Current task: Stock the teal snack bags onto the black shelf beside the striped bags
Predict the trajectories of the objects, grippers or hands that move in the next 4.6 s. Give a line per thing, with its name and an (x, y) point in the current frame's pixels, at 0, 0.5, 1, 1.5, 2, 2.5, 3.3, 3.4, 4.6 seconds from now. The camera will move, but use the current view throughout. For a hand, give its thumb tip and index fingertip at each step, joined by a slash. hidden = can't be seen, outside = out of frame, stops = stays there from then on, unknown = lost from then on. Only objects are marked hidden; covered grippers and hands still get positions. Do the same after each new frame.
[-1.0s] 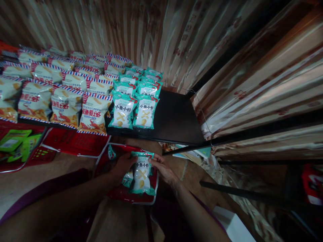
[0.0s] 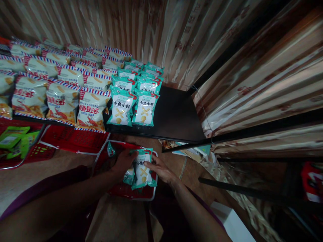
teal snack bag: (143, 169) (143, 167) (143, 167) (144, 166) (143, 164) (142, 168) (148, 171) (146, 167) (144, 155)
right hand: (145, 163)/(143, 158) (145, 166)/(142, 157) (144, 168)/(142, 160) (145, 166)/(144, 158) (145, 162)/(144, 157) (150, 154)/(149, 152) (158, 153)/(157, 155) (158, 153)/(156, 155) (149, 166)/(150, 166)

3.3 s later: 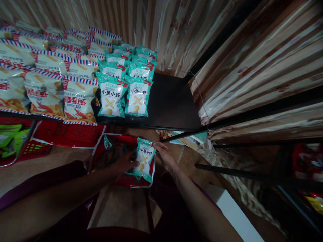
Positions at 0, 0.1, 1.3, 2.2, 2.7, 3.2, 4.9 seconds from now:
teal snack bag: (144, 160) (142, 157) (140, 145) (136, 145) (133, 152) (134, 151) (137, 146)
right hand: (153, 143)/(153, 144) (154, 143)/(153, 144) (145, 155)/(146, 156) (144, 158)/(145, 160) (142, 164)/(138, 165) (145, 156)/(145, 156) (148, 149)/(151, 152)

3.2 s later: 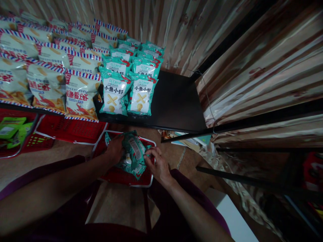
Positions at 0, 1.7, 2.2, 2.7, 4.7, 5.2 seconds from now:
right hand: (146, 156)/(146, 156) (149, 149)/(152, 153) (146, 153)/(151, 157) (148, 152)/(150, 156) (147, 160)/(139, 154) (151, 150)/(151, 153)

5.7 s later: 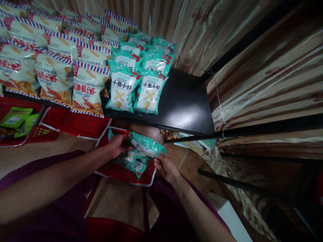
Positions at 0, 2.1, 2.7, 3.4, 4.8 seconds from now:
teal snack bag: (146, 145) (143, 146) (142, 149) (145, 153) (161, 140)
left hand: (130, 140)/(130, 138) (136, 136)/(134, 137) (135, 140)/(134, 141) (140, 144)/(140, 139) (150, 139)/(147, 121)
right hand: (152, 154)/(156, 154) (150, 156)/(150, 154) (147, 158)/(148, 158) (150, 159)/(145, 149) (160, 150)/(164, 134)

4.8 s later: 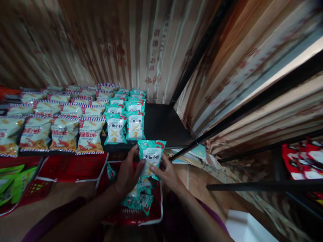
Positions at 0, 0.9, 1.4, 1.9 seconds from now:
teal snack bag: (150, 158) (158, 101) (155, 98) (152, 98)
left hand: (142, 159)/(138, 146) (160, 105)/(155, 101) (157, 101)/(153, 101) (155, 101)/(151, 103)
right hand: (151, 166)/(152, 153) (159, 104)/(164, 101) (155, 101)/(156, 100) (153, 101)/(153, 102)

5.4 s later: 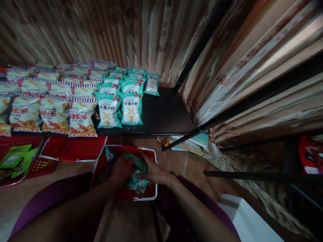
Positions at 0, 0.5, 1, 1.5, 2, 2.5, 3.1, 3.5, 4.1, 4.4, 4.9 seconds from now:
teal snack bag: (137, 168) (141, 162) (139, 163) (142, 184) (135, 169) (138, 174) (139, 167) (142, 168) (143, 172) (144, 171) (143, 166)
right hand: (139, 177)/(138, 153) (143, 166)/(141, 159) (142, 165)/(139, 161) (143, 187)/(142, 183) (148, 161)/(146, 160) (146, 157)/(144, 160) (146, 153)/(144, 152) (150, 149)/(149, 154) (147, 151)/(148, 156) (148, 150)/(148, 153) (149, 147)/(148, 151)

